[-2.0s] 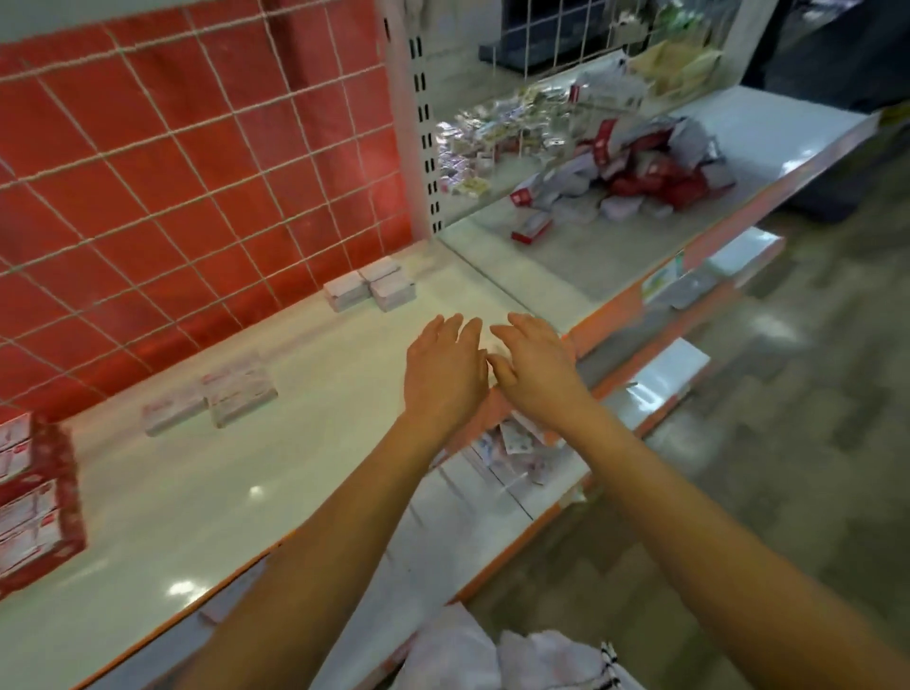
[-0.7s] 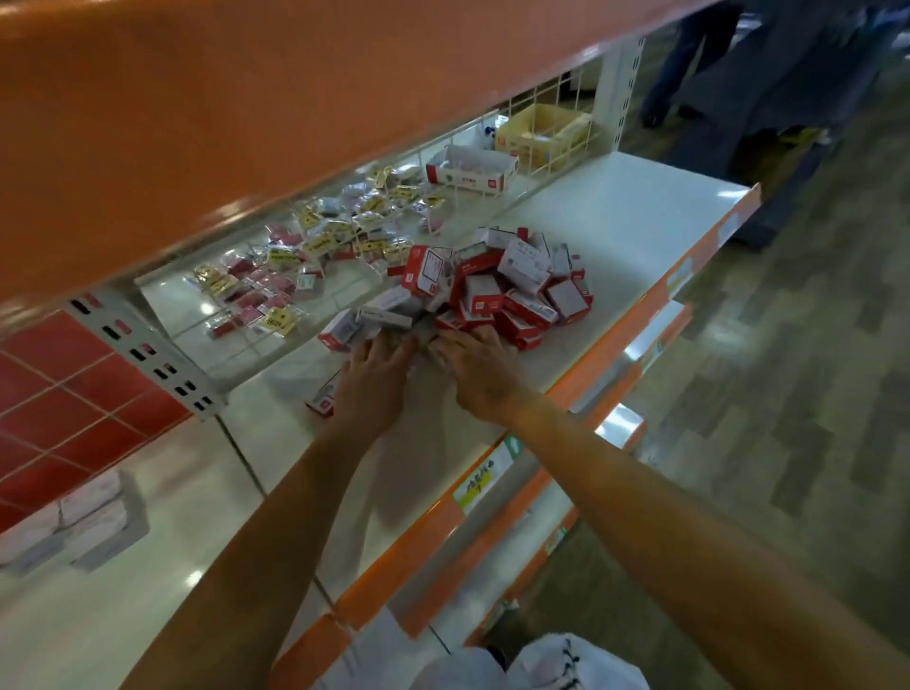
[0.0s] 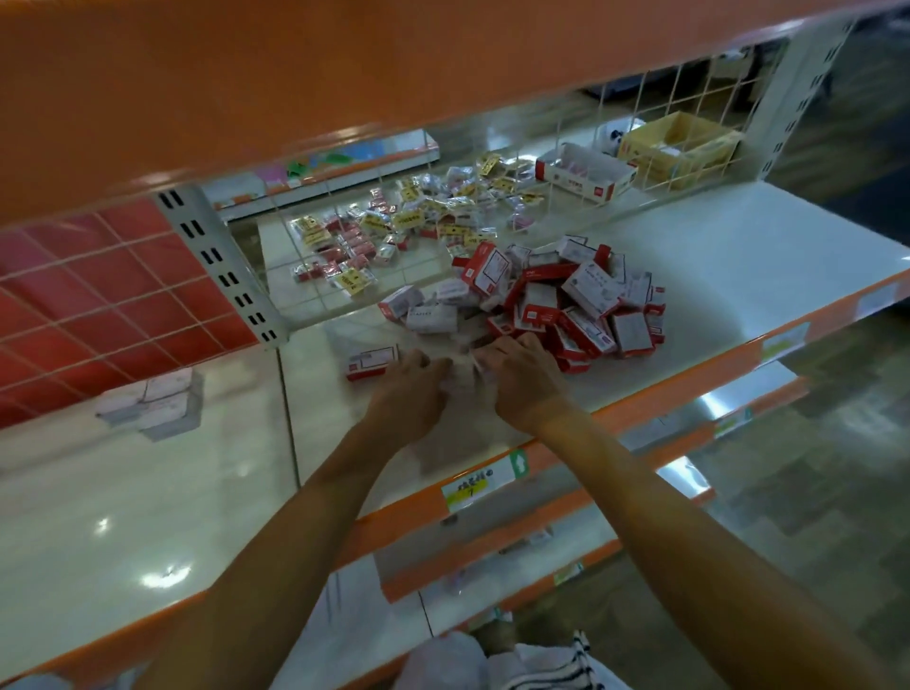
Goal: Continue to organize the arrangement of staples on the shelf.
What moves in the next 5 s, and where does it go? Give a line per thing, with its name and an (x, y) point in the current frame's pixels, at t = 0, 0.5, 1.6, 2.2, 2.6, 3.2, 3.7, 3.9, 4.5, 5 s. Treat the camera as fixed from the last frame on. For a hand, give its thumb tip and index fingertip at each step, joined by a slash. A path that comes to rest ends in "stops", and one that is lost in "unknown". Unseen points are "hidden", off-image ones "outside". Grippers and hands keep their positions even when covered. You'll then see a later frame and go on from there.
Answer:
flat white staples box: (461, 373) (442, 400) (184, 525) outside outside outside outside outside outside outside
small white staples box: hidden (473, 337) (245, 494) (4, 624) outside outside outside outside outside outside
left hand: (441, 393)/(443, 364) (433, 427)/(426, 388) (163, 571)/(139, 520) outside outside outside outside outside outside outside
right hand: (503, 382)/(478, 356) (491, 364)/(480, 345) (256, 508)/(235, 466) (29, 638)/(0, 587) outside outside outside outside outside outside

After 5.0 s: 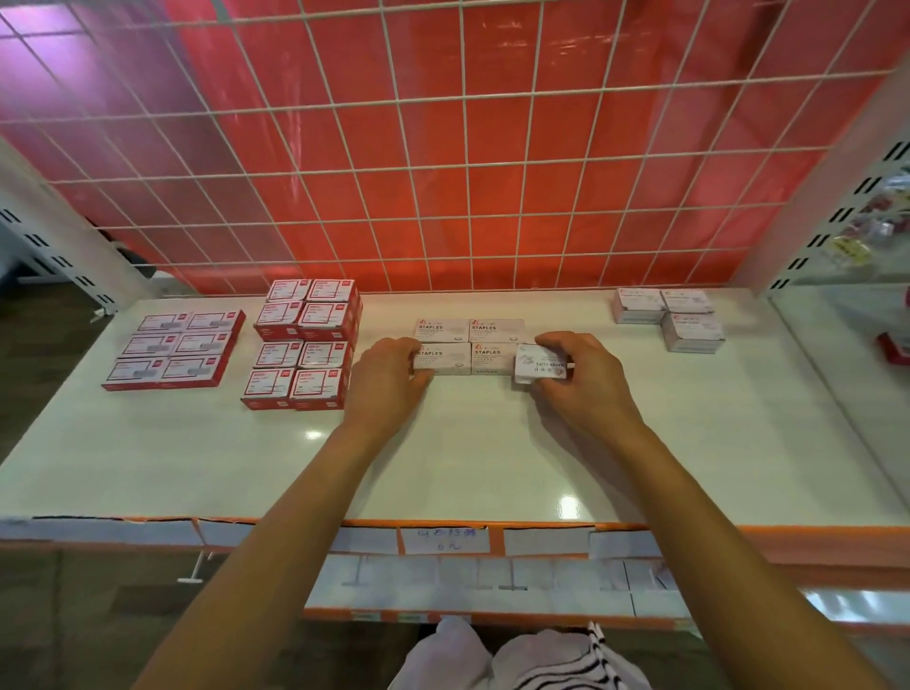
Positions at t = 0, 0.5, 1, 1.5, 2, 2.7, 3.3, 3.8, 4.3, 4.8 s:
flat white staples box: (442, 357) (430, 359) (430, 359) (430, 359) (430, 359) (430, 359) (430, 359) (452, 359) (456, 358) (464, 357)
small white staples box: (540, 364) (553, 355) (612, 333) (640, 345) (650, 328) stops
left hand: (430, 368)/(425, 344) (528, 374)/(522, 325) (626, 343)/(608, 317) (639, 365)/(630, 311) (635, 331)/(630, 290) (644, 343)/(634, 285) (543, 363)/(529, 287) (435, 374)/(429, 304) (432, 378)/(439, 315) (443, 379)/(449, 314)
right hand: (535, 371)/(535, 333) (556, 371)/(556, 324) (598, 355)/(624, 319) (668, 388)/(653, 348) (722, 348)/(707, 300) (686, 349)/(680, 286) (564, 346)/(563, 280) (513, 371)/(513, 307) (513, 362)/(499, 329) (517, 364)/(503, 321)

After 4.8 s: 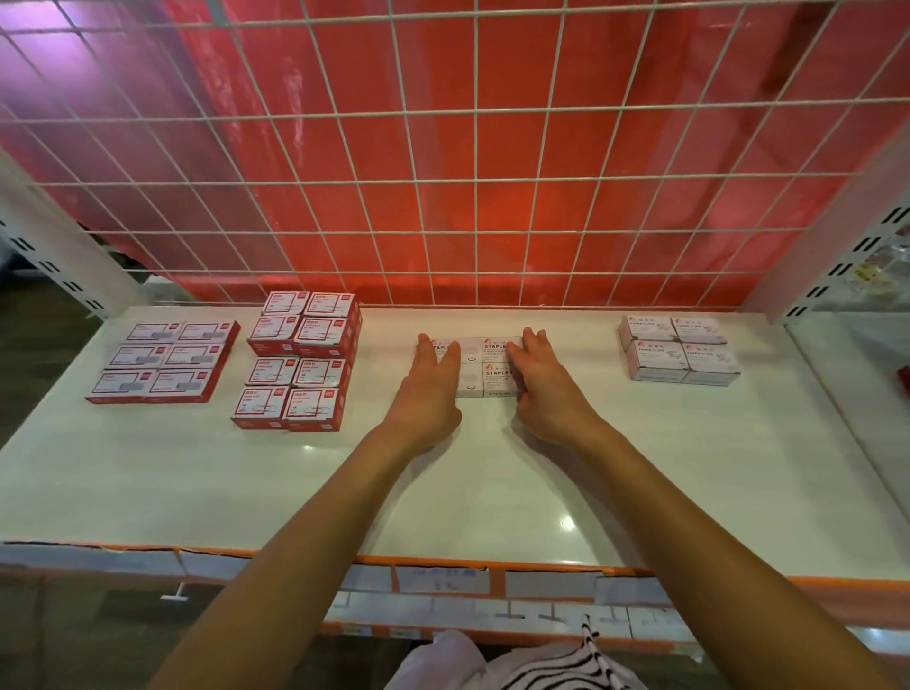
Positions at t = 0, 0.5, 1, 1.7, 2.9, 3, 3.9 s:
flat red and white staples box: (904, 378) (904, 378) (904, 378) (904, 378) (896, 394) (892, 399) (774, 400)
flat white staples box: outside outside outside outside outside outside (906, 390)
left hand: (445, 401)/(453, 332) (448, 401)/(452, 331) (478, 384)/(476, 319) (763, 390)/(779, 333) outside outside/(905, 391) (815, 417)/(806, 382)
right hand: (523, 388)/(508, 342) (515, 392)/(510, 335) (518, 385)/(522, 326) (775, 411)/(779, 368) outside outside (901, 410)/(905, 362)

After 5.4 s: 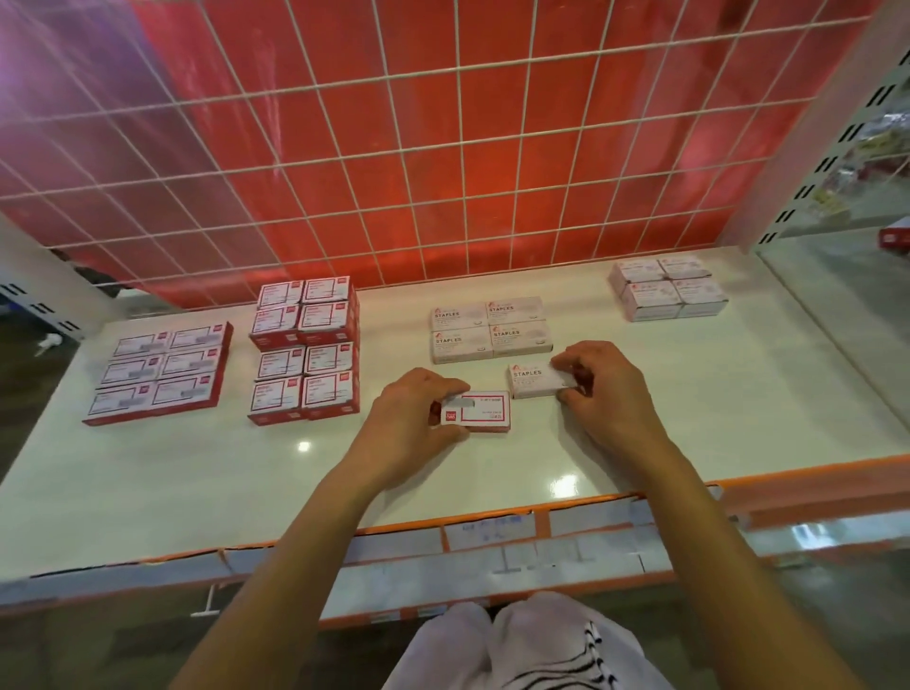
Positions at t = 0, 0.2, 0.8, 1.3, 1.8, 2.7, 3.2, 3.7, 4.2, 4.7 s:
flat red and white staples box: (476, 411) (479, 406) (481, 404) (460, 386) (323, 377) (195, 402) (193, 429) (200, 421) (200, 420) (185, 419)
flat white staples box: (540, 378) (535, 371) (524, 363) (512, 366) (525, 366) stops
left hand: (468, 423)/(467, 374) (472, 421)/(467, 371) (479, 420)/(465, 373) (450, 402)/(444, 351) (319, 394)/(308, 343) (151, 428)/(127, 385) (155, 446)/(150, 405) (151, 440)/(146, 414) (146, 436)/(137, 412) (258, 428)/(248, 388)
right hand: (564, 388)/(554, 360) (557, 380)/(552, 357) (548, 373)/(546, 357) (519, 388)/(504, 346) (339, 385)/(337, 332) (166, 435)/(176, 377) (173, 438)/(190, 400) (174, 430)/(194, 405) (172, 428)/(194, 393) (277, 426)/(294, 385)

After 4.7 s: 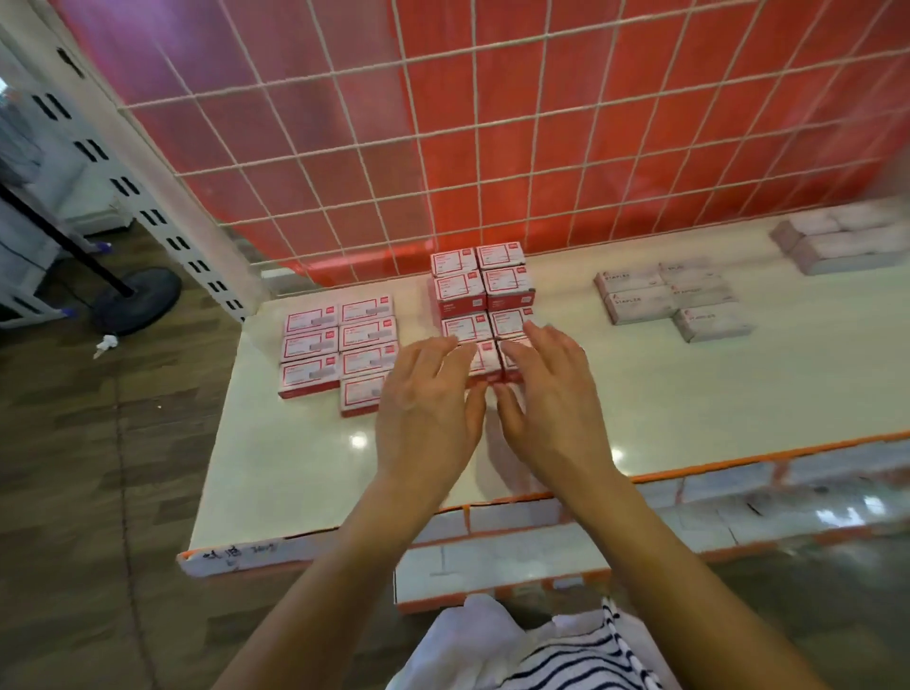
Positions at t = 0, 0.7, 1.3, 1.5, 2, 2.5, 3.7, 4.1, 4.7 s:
left hand: (479, 388)/(469, 349) outside outside outside outside outside outside outside outside
right hand: (497, 386)/(509, 345) outside outside outside outside outside outside outside outside

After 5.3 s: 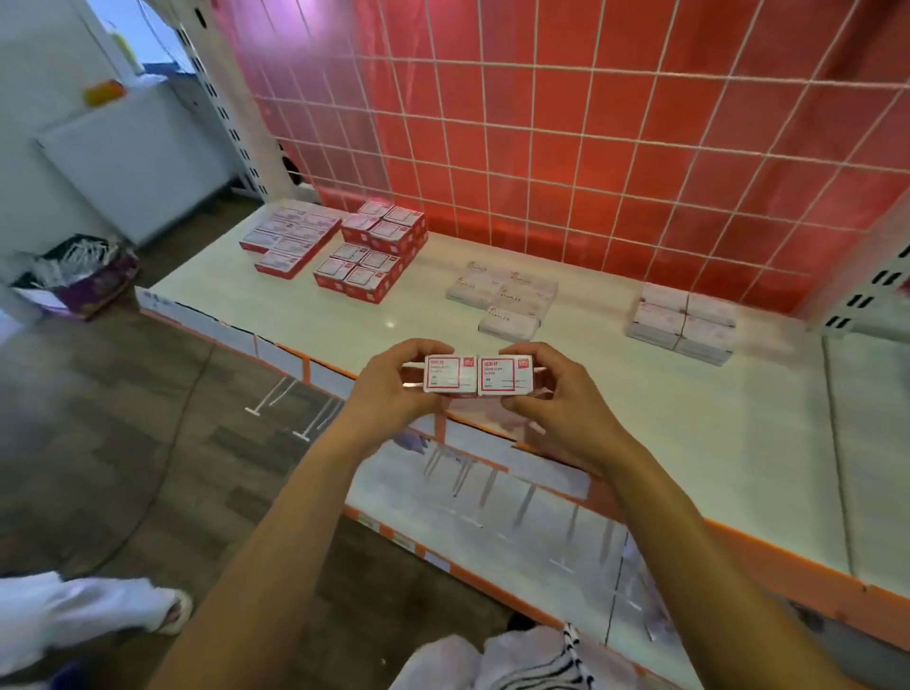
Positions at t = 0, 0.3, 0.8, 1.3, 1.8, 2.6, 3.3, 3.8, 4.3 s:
thick red and white staples box: (451, 374) (435, 351) (364, 283) (336, 249) (338, 242) (341, 240) (337, 238) (331, 236) (324, 234)
thick red and white staples box: (505, 376) (484, 349) (394, 278) (367, 248) stops
left hand: (452, 400)/(452, 354) (428, 371)/(432, 329) (357, 301)/(366, 263) (328, 264)/(340, 229) (327, 254)/(341, 223) (341, 252)/(339, 218) (341, 251)/(339, 213) (356, 238)/(350, 199) (475, 340)/(494, 298)
right hand: (503, 399)/(499, 356) (481, 374)/(482, 327) (393, 297)/(404, 266) (369, 262)/(387, 233) (367, 255)/(392, 231) (366, 260)/(398, 239) (366, 260)/(400, 245) (383, 256)/(413, 244) (489, 342)/(526, 325)

